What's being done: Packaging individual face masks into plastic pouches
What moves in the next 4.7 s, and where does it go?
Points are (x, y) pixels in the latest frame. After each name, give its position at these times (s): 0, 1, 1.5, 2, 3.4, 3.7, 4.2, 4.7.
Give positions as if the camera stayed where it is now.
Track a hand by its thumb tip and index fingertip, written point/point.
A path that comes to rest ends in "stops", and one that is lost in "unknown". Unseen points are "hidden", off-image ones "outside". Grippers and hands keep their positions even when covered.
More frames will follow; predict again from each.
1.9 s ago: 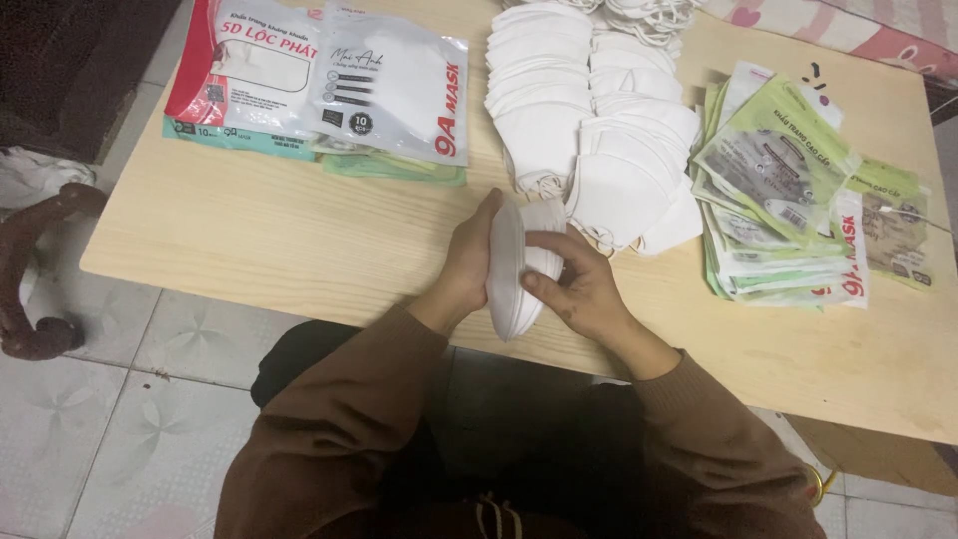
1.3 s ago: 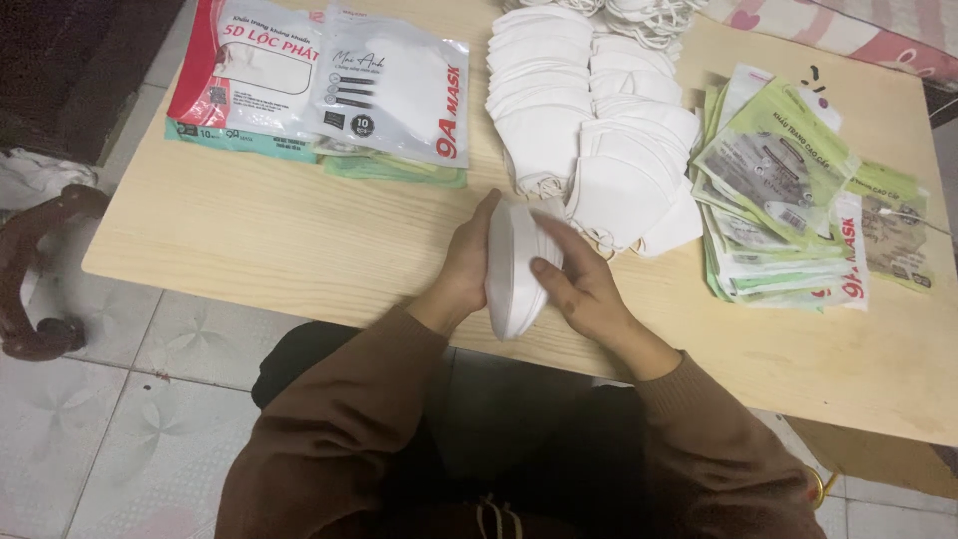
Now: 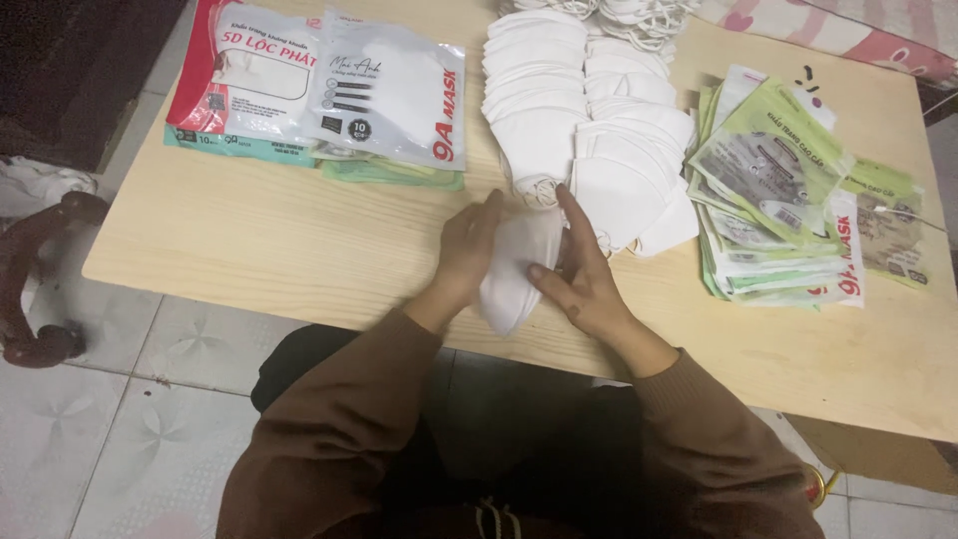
stack of white face masks: (518, 266) (528, 245) (445, 174) (312, 129) (587, 253) (662, 205) (654, 219) (653, 219)
green plastic mask pouch: (771, 159) (771, 159) (781, 155) (771, 173) (493, 283) (494, 266) (473, 268) (468, 273)
left hand: (497, 190)/(500, 206) (521, 277)/(512, 247) (458, 212)/(426, 187) (354, 170)/(333, 128) (538, 303)/(519, 246) (531, 370)/(526, 310) (520, 323)/(525, 307) (538, 291)/(517, 266)
right hand: (530, 267)/(562, 185) (547, 275)/(550, 231) (736, 230)/(753, 197) (806, 226)/(791, 226) (597, 279)/(595, 241) (671, 236)/(689, 199) (655, 229)/(672, 189) (658, 235)/(673, 190)

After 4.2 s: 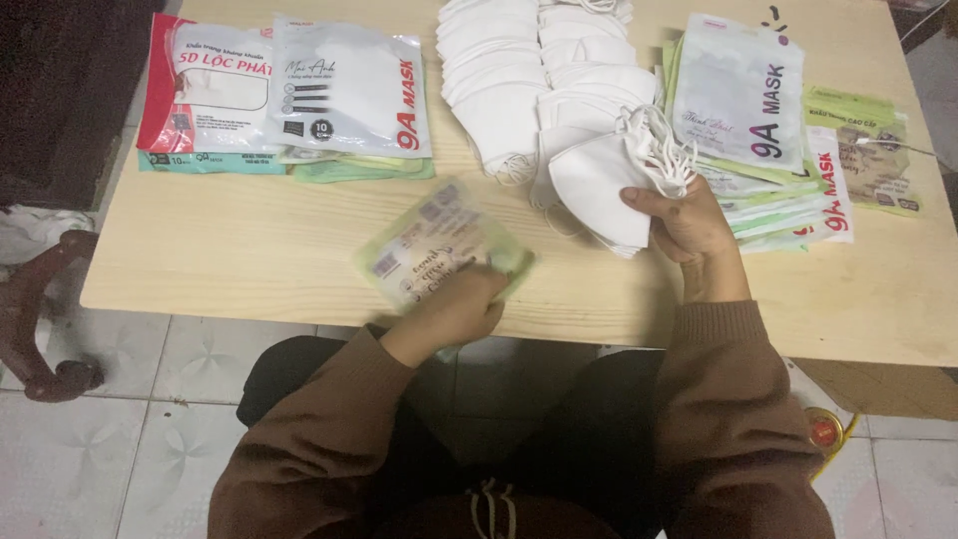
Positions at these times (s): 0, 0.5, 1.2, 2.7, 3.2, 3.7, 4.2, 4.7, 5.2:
stack of white face masks: (614, 183) (613, 183) (510, 252) (515, 251) (431, 279) (483, 338) (487, 274) (497, 274) (527, 249)
green plastic mask pouch: (445, 255) (440, 260) (430, 263) (429, 266) (459, 277) (491, 319) (502, 240) (498, 246) (537, 212)
left hand: (499, 303)/(503, 288) (511, 269)/(489, 248) (492, 257)/(477, 251) (486, 259)/(475, 211) (519, 284)/(525, 256) (518, 267)/(488, 233) (437, 197)/(459, 200) (463, 210)/(467, 212) (484, 239)/(489, 232)
right hand: (616, 192)/(627, 150) (618, 198)/(628, 151) (506, 257)/(500, 223) (512, 253)/(507, 234) (474, 272)/(471, 265) (505, 299)/(502, 290) (618, 160)/(627, 129) (526, 211)/(524, 200) (580, 181)/(576, 169)

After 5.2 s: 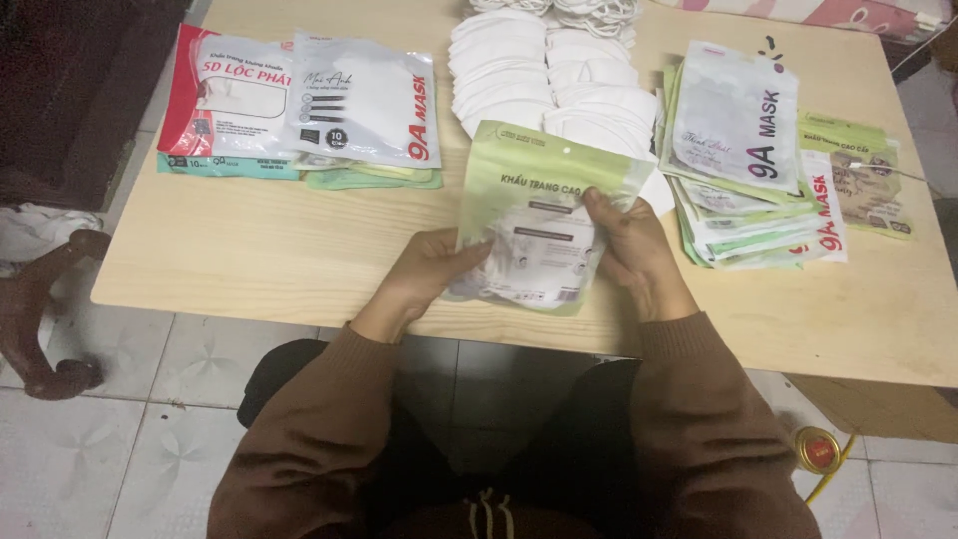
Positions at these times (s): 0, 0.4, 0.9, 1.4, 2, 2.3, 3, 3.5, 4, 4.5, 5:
stack of white face masks: (531, 255) (571, 194) (275, 109) (184, 97) (202, 100) stops
green plastic mask pouch: (542, 219) (585, 163) (268, 80) (175, 79) (201, 88) stops
bunch of white face masks: hidden hidden hidden hidden (570, 184) (570, 184) (567, 192) (521, 223) (493, 223) (474, 211) (494, 225)
white folded face mask: hidden hidden hidden hidden hidden hidden hidden (566, 167) (561, 183) (548, 199) (506, 225)
left hand: (490, 246)/(494, 239) (499, 260)/(496, 213) (269, 124)/(273, 142) (193, 112)/(183, 133) (240, 169)/(212, 189) (419, 159)/(400, 131) (482, 196)/(485, 189) (497, 200)/(488, 180) (467, 189)/(470, 188) (455, 173)/(452, 179) (472, 180)/(473, 184)
right hand: (583, 192)/(580, 181) (644, 151)/(628, 148) (607, 177)/(579, 172) (597, 185)/(573, 179) (601, 182)/(602, 173) (602, 174)/(606, 154) (590, 186)/(597, 169) (547, 207)/(543, 195) (570, 200)/(589, 148) (571, 180)/(573, 173) (517, 208)/(517, 207)

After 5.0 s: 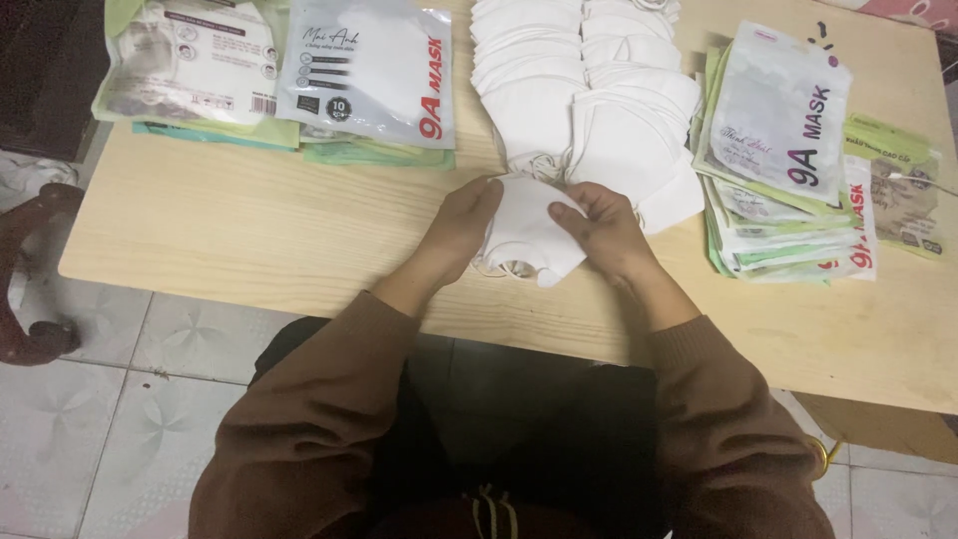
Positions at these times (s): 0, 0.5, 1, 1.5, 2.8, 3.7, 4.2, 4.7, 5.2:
white folded face mask: (536, 228) (527, 220) (517, 217) hidden hidden hidden hidden hidden hidden
white folded face mask: (617, 150) (614, 151) (617, 158) (543, 226) (522, 216) hidden hidden hidden hidden
white folded face mask: hidden hidden hidden (619, 144) (618, 153) (527, 215) (526, 216) hidden hidden
white folded face mask: hidden hidden hidden hidden hidden (615, 136) (606, 154) (592, 184) (547, 221)
right hand: (546, 207)/(547, 205) (626, 169)/(660, 124) (654, 151)/(660, 148) (558, 201)/(561, 195) (661, 143)/(670, 141) (597, 171)/(596, 158) (633, 152)/(649, 135) (622, 175)/(637, 152) (567, 202)/(570, 187)

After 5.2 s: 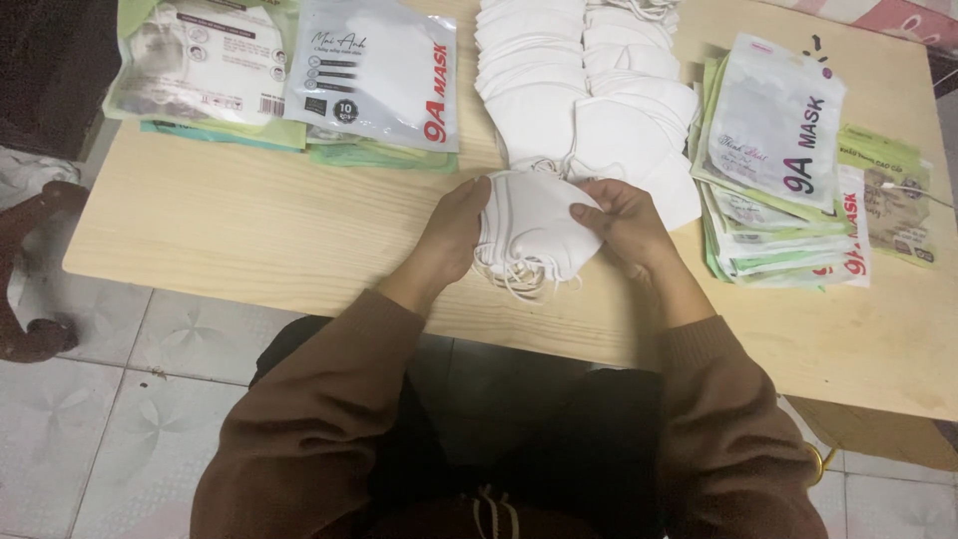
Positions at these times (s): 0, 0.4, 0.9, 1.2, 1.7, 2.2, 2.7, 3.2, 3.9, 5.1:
white folded face mask: (548, 225) (544, 228) (571, 191) (551, 223) (536, 229) (534, 230) (530, 229) hidden hidden hidden
white folded face mask: hidden hidden hidden hidden (618, 136) (608, 141) (621, 138) (549, 218) (546, 231) (540, 232)
left hand: (492, 171)/(491, 173) (513, 178)/(508, 176) (503, 181)/(502, 177) (499, 180)/(498, 176) (511, 192)/(504, 185) (515, 192)/(510, 186) (509, 191)/(499, 188) (497, 182)/(500, 180) (503, 181)/(508, 184) (515, 207)/(503, 176)
right hand: (567, 206)/(570, 192) (554, 210)/(559, 194) (617, 174)/(613, 167) (582, 196)/(580, 189) (600, 173)/(595, 167) (626, 165)/(659, 122) (662, 146)/(675, 137) (582, 198)/(586, 187) (573, 218)/(576, 208) (596, 189)/(599, 182)

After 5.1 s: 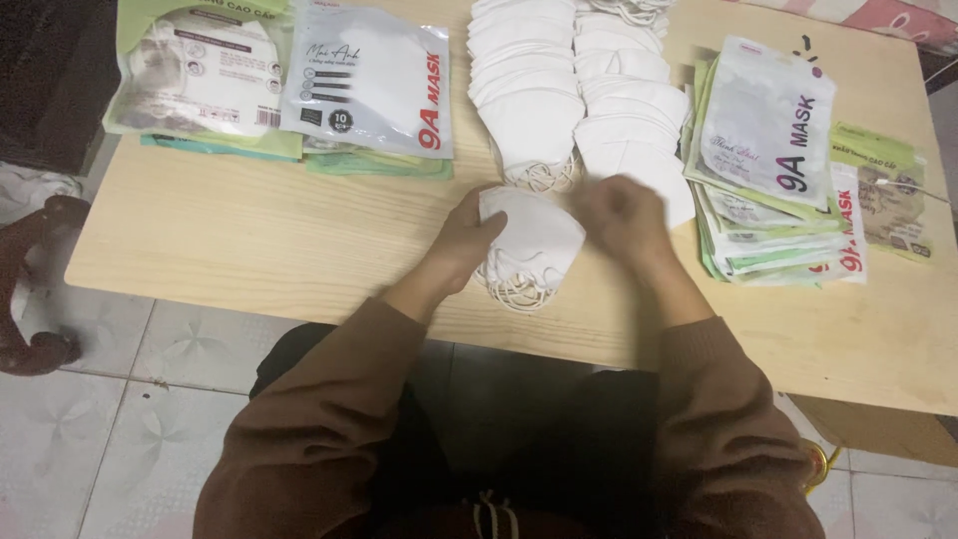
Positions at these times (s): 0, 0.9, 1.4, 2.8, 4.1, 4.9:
white folded face mask: (626, 159) (597, 231) (544, 246) hidden hidden hidden
white folded face mask: hidden hidden hidden (618, 148) (616, 153) (557, 231)
left hand: (507, 211)/(495, 181) (507, 192)/(520, 200) (516, 208)/(505, 233) (515, 197)/(524, 204) (508, 193)/(511, 187) (503, 194)/(511, 193)
right hand: (587, 192)/(590, 185) (601, 223)/(606, 206) (581, 202)/(582, 184) (550, 218)/(551, 206) (638, 160)/(648, 132) (562, 212)/(564, 199)

